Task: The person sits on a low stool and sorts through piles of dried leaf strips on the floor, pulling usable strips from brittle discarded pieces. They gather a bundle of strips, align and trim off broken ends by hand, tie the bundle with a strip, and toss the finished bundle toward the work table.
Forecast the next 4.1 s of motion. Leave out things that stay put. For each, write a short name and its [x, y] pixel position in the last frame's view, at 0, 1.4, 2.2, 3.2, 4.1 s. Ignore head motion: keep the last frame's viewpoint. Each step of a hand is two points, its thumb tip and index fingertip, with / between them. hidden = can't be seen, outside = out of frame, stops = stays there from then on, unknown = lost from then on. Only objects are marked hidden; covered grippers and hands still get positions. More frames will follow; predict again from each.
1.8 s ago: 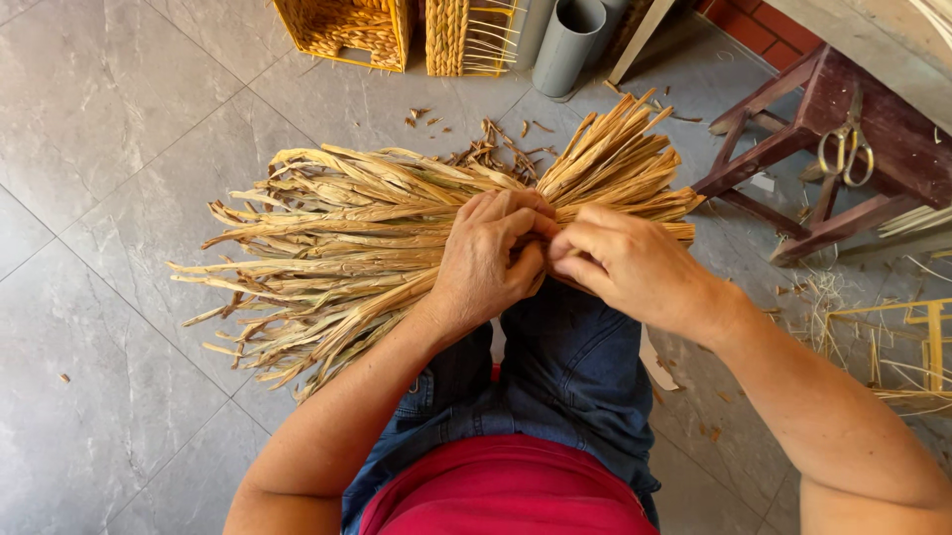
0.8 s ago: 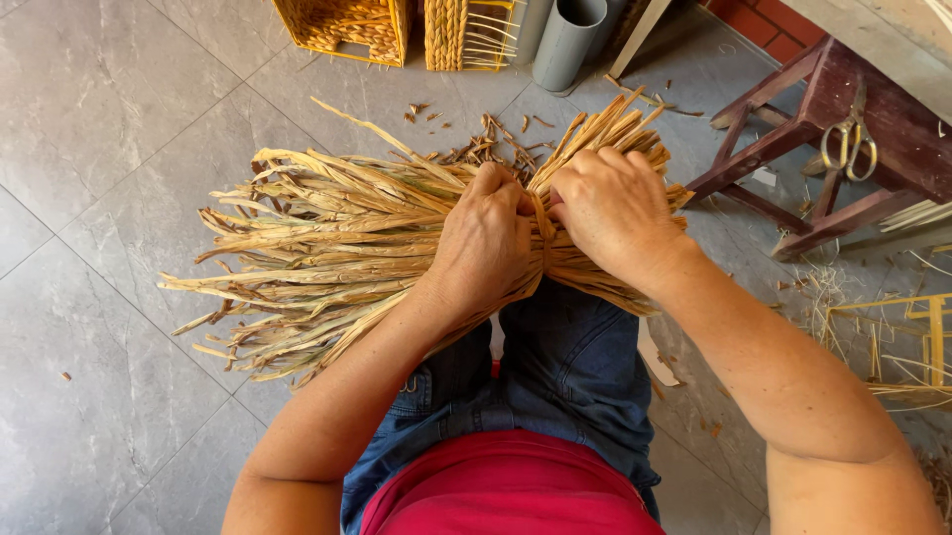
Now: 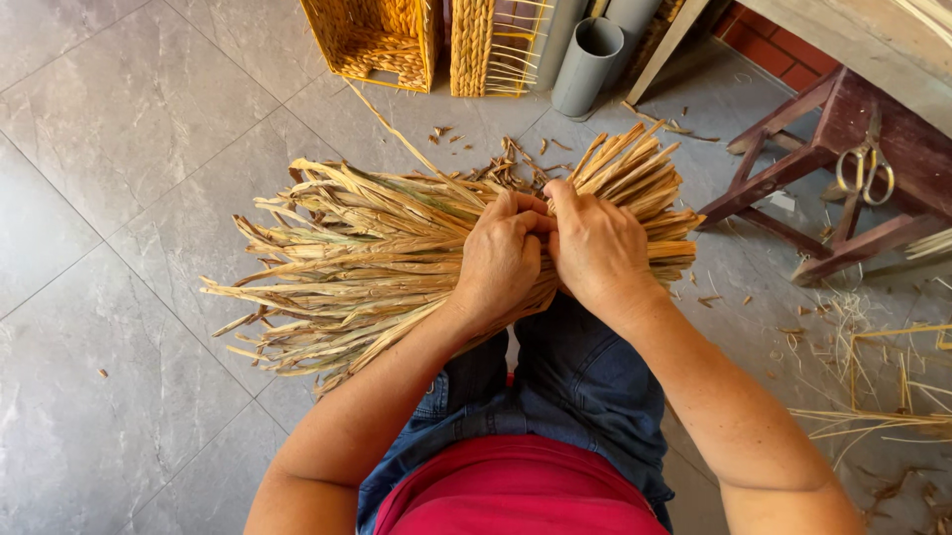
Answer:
bundle of dried leaf strips: [454, 256] [456, 254] [455, 255] [467, 271] [570, 96]
left hand: [528, 238]/[552, 227] [539, 240]/[552, 226] [546, 246]/[536, 241] [620, 199]/[557, 132] [588, 134]/outside
right hand: [559, 224]/[552, 190] [558, 239]/[563, 210] [557, 249]/[568, 230] [593, 365]/[553, 335] [602, 158]/[606, 92]

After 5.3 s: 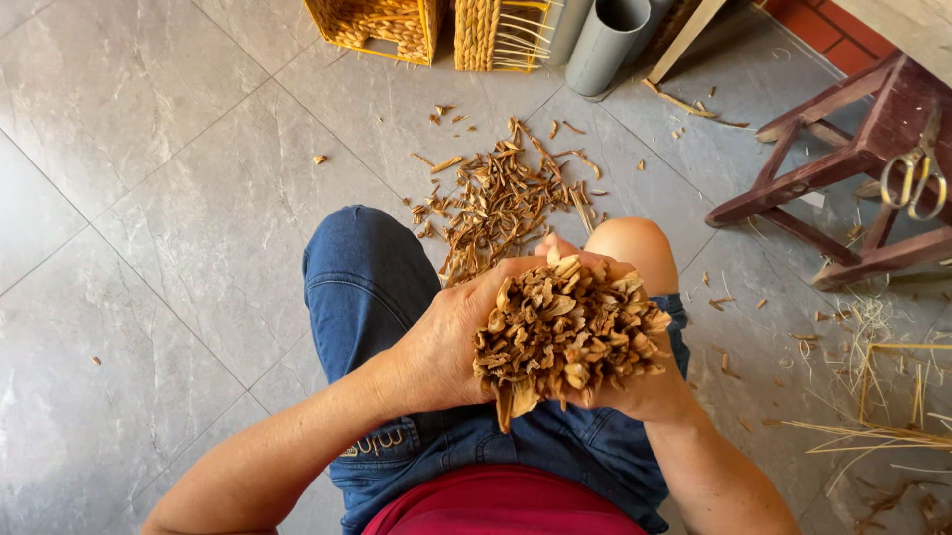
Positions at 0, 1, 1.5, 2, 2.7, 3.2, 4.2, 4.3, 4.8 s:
bundle of dried leaf strips: [565, 327] [503, 333] [510, 312] [541, 313] [538, 301] [538, 301] [538, 290] [536, 287] [538, 280]
single long dried leaf strip: [583, 213] [583, 213] [583, 213] [621, 216] [445, 215] [464, 202] [509, 340] [508, 351] [507, 377]
left hand: [544, 380]/[544, 268] [505, 386]/[502, 303] [520, 358]/[507, 276] [532, 370]/[517, 254] [393, 259]/[385, 249] [393, 338]/[397, 313] [518, 379]/[531, 357] [515, 373]/[536, 350] [512, 379]/[517, 364]
right hand: [565, 395]/[577, 262] [505, 357]/[510, 291] [603, 242]/[612, 225] [603, 230]/[608, 218] [520, 240]/[499, 228] [657, 235]/[650, 223] [567, 363]/[586, 334] [557, 360]/[574, 335] [527, 365]/[544, 336]

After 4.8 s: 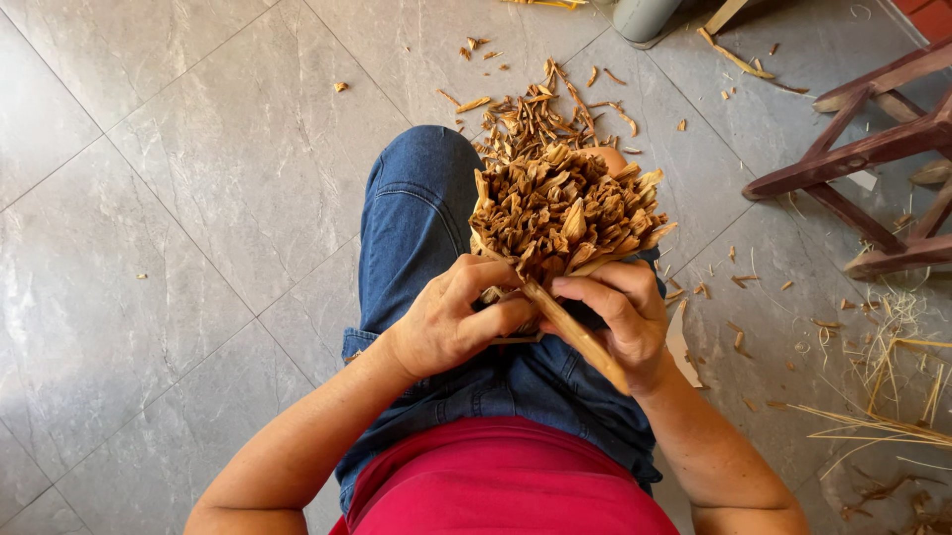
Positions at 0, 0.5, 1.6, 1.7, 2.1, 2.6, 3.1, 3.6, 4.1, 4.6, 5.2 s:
bundle of dried leaf strips: [562, 223] [565, 224] [550, 241] [552, 241] [552, 266] [549, 257] [552, 267] [552, 260] [560, 261] [557, 269] [538, 222]
single long dried leaf strip: [533, 290] [567, 290] [567, 280] [568, 272] [525, 238] [521, 218] [524, 220] [524, 213] [543, 309] [557, 394] [474, 387]
left hand: [522, 326]/[529, 309] [532, 314]/[530, 304] [532, 379]/[529, 375] [522, 357]/[526, 360] [494, 414]/[492, 412] [457, 334]/[458, 349] [448, 289]/[456, 312] [473, 331]/[477, 340] [517, 374]/[518, 375] [537, 372]/[543, 362] [648, 299]/[654, 285]
right hand: [539, 312]/[562, 282] [621, 293]/[605, 281] [712, 273]/[674, 298] [711, 281]/[675, 310] [684, 372]/[672, 395] [732, 340]/[693, 366] [721, 390]/[682, 408] [735, 294]/[693, 313] [719, 234]/[681, 262] [575, 386]/[559, 375] [475, 395]/[452, 388]

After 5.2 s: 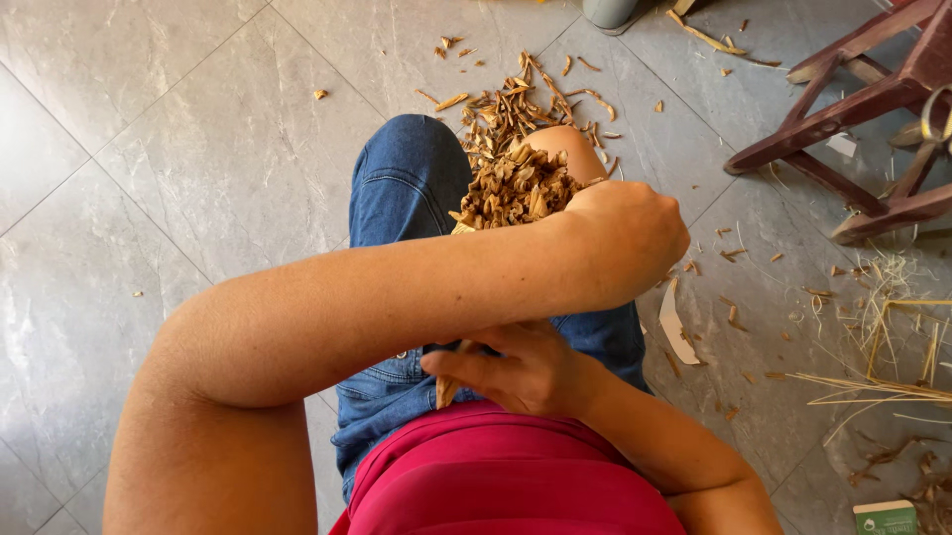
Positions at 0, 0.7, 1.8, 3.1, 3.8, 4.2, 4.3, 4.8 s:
bundle of dried leaf strips: [516, 196] [521, 198] [528, 236] [511, 306] [505, 276] stops
single long dried leaf strip: [461, 354] hidden [473, 232] [545, 335] [539, 287] [531, 309] [531, 307] [534, 302]
left hand: [632, 265]/[637, 252] [631, 315]/[585, 266] [458, 235]/[461, 214] [513, 343]/[507, 330] [528, 312]/[522, 292] [519, 318]/[517, 304] stops
right hand: [467, 369]/[443, 362] [574, 270]/[573, 250] [602, 248]/[610, 213] [600, 406]/[557, 359] [587, 338]/[549, 306] [585, 345]/[549, 318] [585, 345]/[550, 316] [569, 338]/[540, 310]

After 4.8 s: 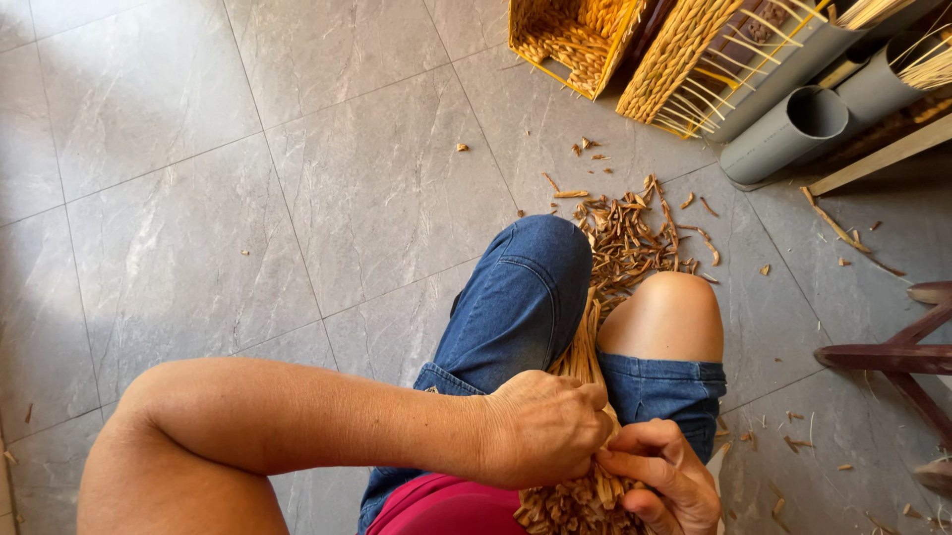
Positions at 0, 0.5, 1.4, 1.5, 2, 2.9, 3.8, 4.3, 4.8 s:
bundle of dried leaf strips: [583, 401] [581, 407] [584, 413] [589, 420] [580, 450] [585, 445] [554, 412] [555, 435] [556, 437]
single long dried leaf strip: [607, 446] [575, 465] [588, 467] [593, 473] [590, 507] [613, 488] [561, 483] outside [580, 471]
left hand: [583, 459]/[586, 440] [582, 453]/[575, 467] [580, 464]/[566, 471] [581, 465]/[569, 453] [565, 496]/[556, 500] [557, 491]/[572, 472] [500, 465]/[513, 396] [470, 488]/[565, 416] [481, 494]/[539, 475]
right hand: [632, 503]/[609, 456] [631, 517]/[605, 476] [632, 499]/[615, 463] [639, 499]/[622, 466] outside/[623, 507] [646, 511]/[638, 492] [596, 443]/[608, 429] outside/[586, 502] [603, 461]/[597, 461]

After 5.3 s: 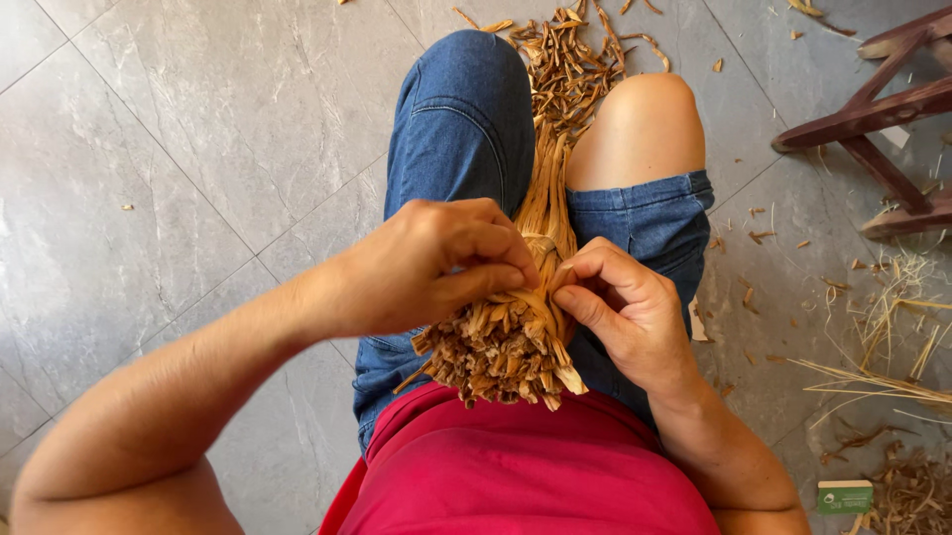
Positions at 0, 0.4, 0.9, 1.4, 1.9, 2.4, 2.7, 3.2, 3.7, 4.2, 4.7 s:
bundle of dried leaf strips: [524, 290] [523, 300] [529, 297] [532, 288] [524, 299] [529, 287] [532, 287] [532, 290] [528, 281] [526, 296] [584, 176]
single long dried leaf strip: [538, 297] [535, 319] [533, 326] [523, 329] [514, 332] [522, 334] [516, 336] [518, 341] [518, 337] [508, 314] hidden
left hand: [514, 282]/[523, 276] [516, 321]/[513, 309] [516, 327]/[514, 301] [522, 334]/[524, 304] [514, 308]/[504, 296] [520, 339]/[509, 324] [510, 342]/[513, 328] [510, 351]/[510, 330] [511, 342]/[503, 326] [474, 262]/[504, 253] [527, 238]/[541, 101]
right hand: [558, 293]/[563, 287] [549, 308]/[550, 302] [542, 311]/[550, 300] [541, 333]/[536, 307] [532, 338]/[535, 335] [528, 339]/[524, 333] [531, 343]/[544, 335] [529, 345]/[545, 337] [526, 347]/[546, 338] [573, 354]/[567, 314] [575, 246]/[596, 145]

